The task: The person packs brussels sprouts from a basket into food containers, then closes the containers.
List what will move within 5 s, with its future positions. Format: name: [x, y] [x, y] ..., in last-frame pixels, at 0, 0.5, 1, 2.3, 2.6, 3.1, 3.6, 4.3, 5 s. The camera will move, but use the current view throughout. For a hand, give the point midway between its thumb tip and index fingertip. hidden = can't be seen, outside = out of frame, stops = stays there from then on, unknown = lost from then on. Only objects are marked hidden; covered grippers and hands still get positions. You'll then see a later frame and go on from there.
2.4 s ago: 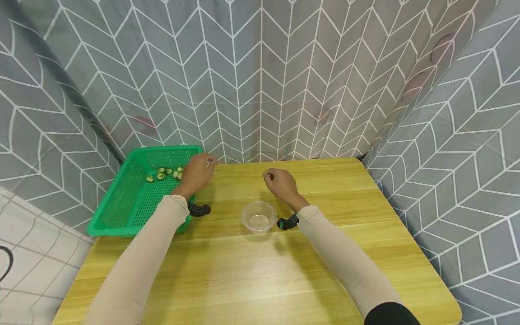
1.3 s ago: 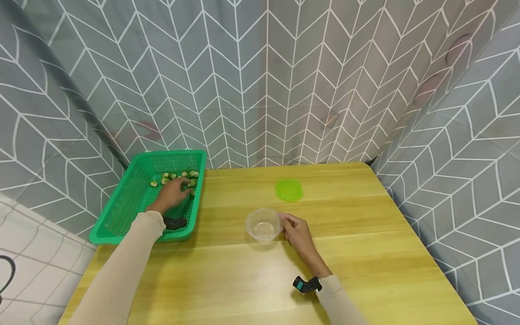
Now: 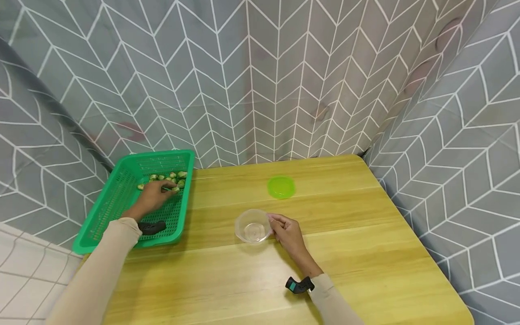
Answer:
brussels sprout: [175, 189] [172, 185] [199, 189] [256, 220] [262, 225] [262, 230] stops
left hand: [172, 190] [167, 185] [195, 191] [256, 224] [262, 228] [262, 232] [262, 233] [258, 225] [231, 204]

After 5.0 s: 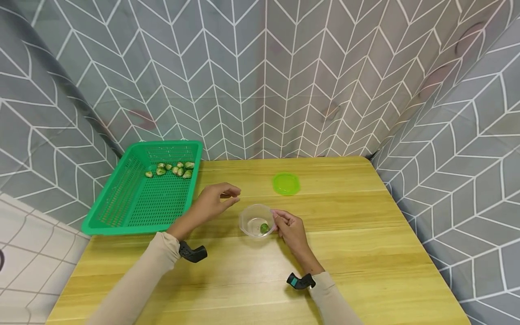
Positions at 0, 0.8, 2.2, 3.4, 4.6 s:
left hand: [237, 198] [188, 175] [154, 172] stops

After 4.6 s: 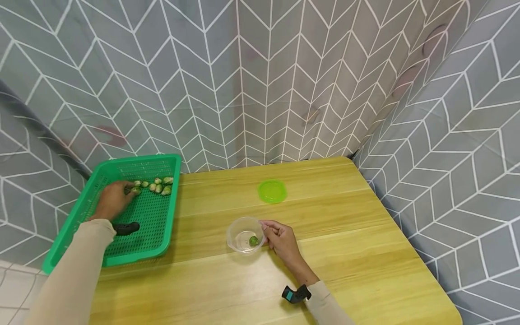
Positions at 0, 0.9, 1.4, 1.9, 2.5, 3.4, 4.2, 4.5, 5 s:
brussels sprout: [135, 190] [136, 187] [143, 185] [149, 186] [172, 187] [213, 205] [236, 219] [244, 224] [254, 228]
left hand: [131, 189] [132, 186] [135, 186] [142, 187] [167, 188] [209, 208] [233, 221] [241, 226] [252, 231]

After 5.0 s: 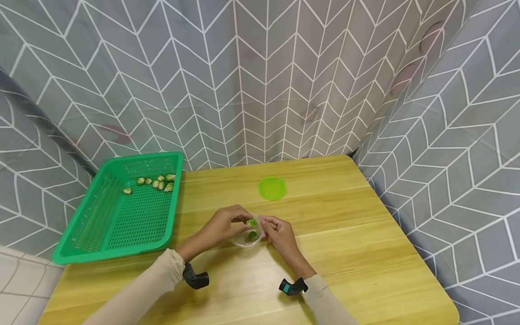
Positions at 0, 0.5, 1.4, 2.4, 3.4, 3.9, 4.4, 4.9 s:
left hand: [250, 226] [252, 229] [254, 231] [253, 230] [236, 212] [219, 199] [203, 188] [180, 179]

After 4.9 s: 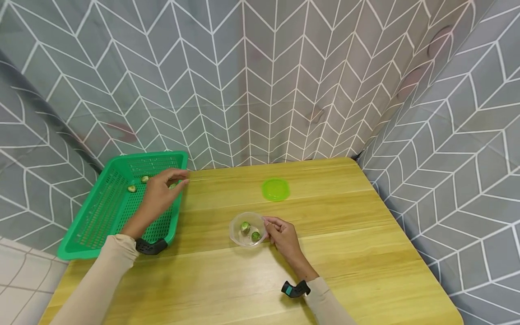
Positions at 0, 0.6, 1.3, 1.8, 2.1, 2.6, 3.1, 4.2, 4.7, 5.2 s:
brussels sprout: [173, 185] [173, 185] [173, 185] [173, 185] [173, 185] [173, 184] hidden [171, 181] [168, 173] [187, 170]
left hand: [185, 178] [168, 178] [169, 179] [172, 182] [172, 183] [172, 183] [172, 184] [169, 182] [163, 173] [183, 171]

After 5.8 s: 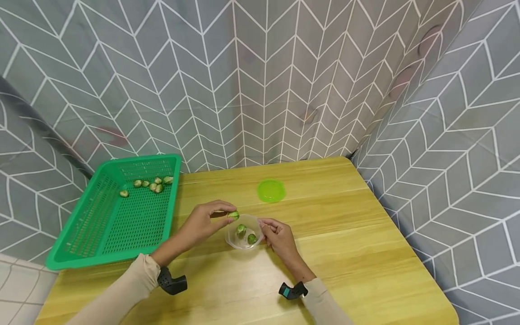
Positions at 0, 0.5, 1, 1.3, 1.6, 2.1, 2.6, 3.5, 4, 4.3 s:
brussels sprout: [233, 216] [243, 228] [247, 231] [246, 236] [248, 241] stops
left hand: [232, 217] [243, 231] [247, 235] [246, 240] [249, 245] [249, 247] [248, 247] [243, 236] [230, 218] [218, 210]

